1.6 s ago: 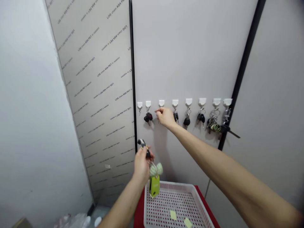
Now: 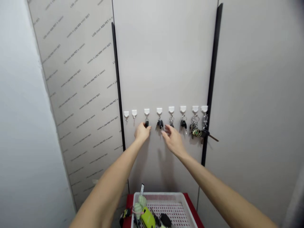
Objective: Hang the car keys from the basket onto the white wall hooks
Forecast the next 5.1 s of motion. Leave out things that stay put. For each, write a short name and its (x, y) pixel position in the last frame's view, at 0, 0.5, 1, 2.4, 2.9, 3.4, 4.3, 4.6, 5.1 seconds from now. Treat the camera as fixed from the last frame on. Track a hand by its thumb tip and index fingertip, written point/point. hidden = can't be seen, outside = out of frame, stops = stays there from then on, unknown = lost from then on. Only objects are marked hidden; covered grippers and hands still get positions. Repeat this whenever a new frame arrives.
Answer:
small black key bunch: (147, 124) (150, 118) (165, 198) hidden hidden hidden hidden hidden hidden
bunch of black-headed keys: (160, 124) (157, 113) (170, 204) hidden hidden hidden hidden hidden hidden
key ring with green-gold charm: (195, 129) (195, 129) (195, 129) (195, 129) (205, 121) (198, 151) outside stops
black keys with metal carabiner: (205, 130) (205, 130) (205, 130) (205, 130) (212, 119) (217, 116) (185, 212) stops
left hand: (150, 127)/(147, 125) (150, 117)/(151, 118) (166, 199)/(167, 196) (185, 171)/(183, 167) (204, 118)/(201, 117) unknown
right hand: (162, 135)/(162, 129) (159, 111)/(157, 112) (177, 196)/(173, 200) (202, 156)/(198, 149) (212, 115)/(208, 119) (215, 111)/(216, 115) (188, 143)/(188, 160) (189, 138)/(190, 157) (186, 148)/(187, 168)

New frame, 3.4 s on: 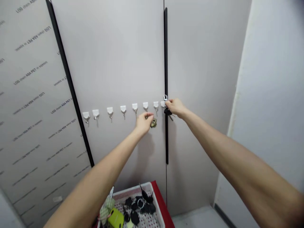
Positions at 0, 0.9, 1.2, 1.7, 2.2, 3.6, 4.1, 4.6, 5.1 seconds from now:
key ring with green-gold charm: (155, 145) outside stops
black keys with metal carabiner: (167, 109) (139, 201) (139, 201) (139, 201) hidden hidden hidden hidden hidden
right hand: (167, 104)/(167, 108) (144, 137)/(144, 153) (144, 132)/(144, 150) (143, 142)/(144, 160) (140, 164)/(144, 180) (146, 207)/(146, 207) (144, 208)/(144, 209) (145, 211)/(146, 210) (148, 194)/(149, 199)

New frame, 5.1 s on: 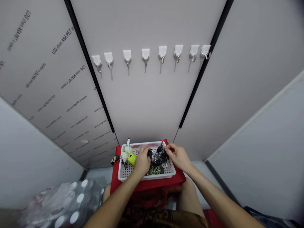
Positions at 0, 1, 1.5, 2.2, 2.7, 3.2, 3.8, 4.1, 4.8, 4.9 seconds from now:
black car keys on ring: hidden hidden hidden hidden hidden hidden hidden (162, 153) (160, 146) (158, 146)
black keys with metal carabiner: hidden hidden hidden (160, 148) (168, 142) (207, 71) (197, 80) (194, 83) stops
left hand: (147, 158)/(151, 150) (147, 157)/(150, 153) (145, 161)/(150, 159) (157, 146)/(156, 142) (167, 129)/(167, 122) (202, 91)/(203, 78) (178, 115)/(178, 106) (152, 150)/(155, 146) (158, 159)/(157, 153) (158, 154)/(158, 147)
right hand: (166, 149)/(167, 152) (158, 172)/(155, 165) (156, 153)/(156, 155) (162, 143)/(162, 146) (168, 135)/(164, 136) (215, 54)/(209, 61) (204, 75)/(201, 77) (168, 142)/(164, 140) (161, 148)/(161, 148) (160, 145)/(161, 145)

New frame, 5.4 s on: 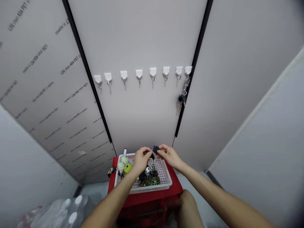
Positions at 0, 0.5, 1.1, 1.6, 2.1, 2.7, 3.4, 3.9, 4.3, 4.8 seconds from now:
black car key on linked rings: hidden hidden hidden hidden hidden hidden (151, 163) (156, 155) (155, 154) (159, 151)
black car keys on ring: (154, 151) (159, 142) (179, 83) (178, 89) stops
left hand: (152, 152)/(153, 154) (161, 135)/(162, 136) (180, 94)/(179, 85) (162, 123)/(162, 116) (146, 173)/(151, 168) (146, 173)/(150, 167) (148, 169)/(151, 165) (157, 161)/(159, 155) (157, 156)/(160, 149) (156, 151)/(156, 149)
right hand: (158, 151)/(158, 151) (164, 137)/(164, 140) (184, 72)/(182, 77) (182, 91)/(180, 87) (153, 173)/(151, 172) (155, 173)/(152, 171) (156, 163)/(152, 164) (161, 153)/(160, 155) (157, 152)/(158, 151) (160, 145)/(159, 147)

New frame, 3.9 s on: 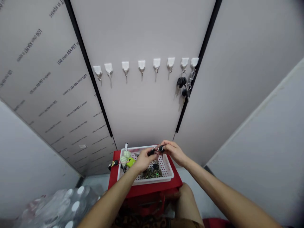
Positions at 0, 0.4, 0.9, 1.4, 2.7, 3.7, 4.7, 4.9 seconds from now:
black car key on linked rings: (157, 150) (157, 148) (160, 146) (157, 138) (156, 131) (168, 86) stops
key ring with green-gold charm: (153, 173) (153, 173) (153, 173) (153, 173) (153, 173) (153, 173) (156, 169) (154, 163)
left hand: (158, 156)/(160, 150) (158, 151)/(161, 144) (158, 145)/(157, 144) (152, 137)/(150, 137) (146, 129)/(145, 128) (159, 116)/(160, 114) (151, 172)/(153, 173) (151, 163)/(153, 163)
right hand: (163, 148)/(162, 149) (158, 146)/(159, 146) (162, 140)/(161, 142) (163, 138)/(163, 137) (164, 132)/(163, 134) (172, 78)/(171, 76) (159, 167)/(157, 166) (162, 160)/(158, 160)

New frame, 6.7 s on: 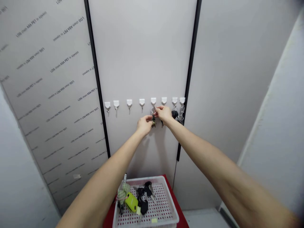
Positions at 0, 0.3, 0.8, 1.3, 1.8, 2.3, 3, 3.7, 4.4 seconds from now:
bunch of black-headed keys: (149, 189) (149, 189) (147, 188) (150, 192) (148, 178) (150, 175) (142, 127) (142, 116) (142, 116)
left hand: (152, 123)/(154, 118) (149, 156)/(151, 152) (147, 204)/(150, 201) (147, 199)/(149, 192) (151, 185)/(151, 183) (148, 175)/(151, 176) (136, 132)/(138, 126) (139, 152)/(142, 146) (136, 194)/(141, 190)
right hand: (156, 109)/(154, 108) (159, 135)/(156, 130) (150, 187)/(147, 184) (153, 185)/(149, 185) (154, 173)/(152, 172) (154, 173)/(152, 172) (142, 122)/(143, 125) (147, 132)/(144, 130) (148, 200)/(149, 203)

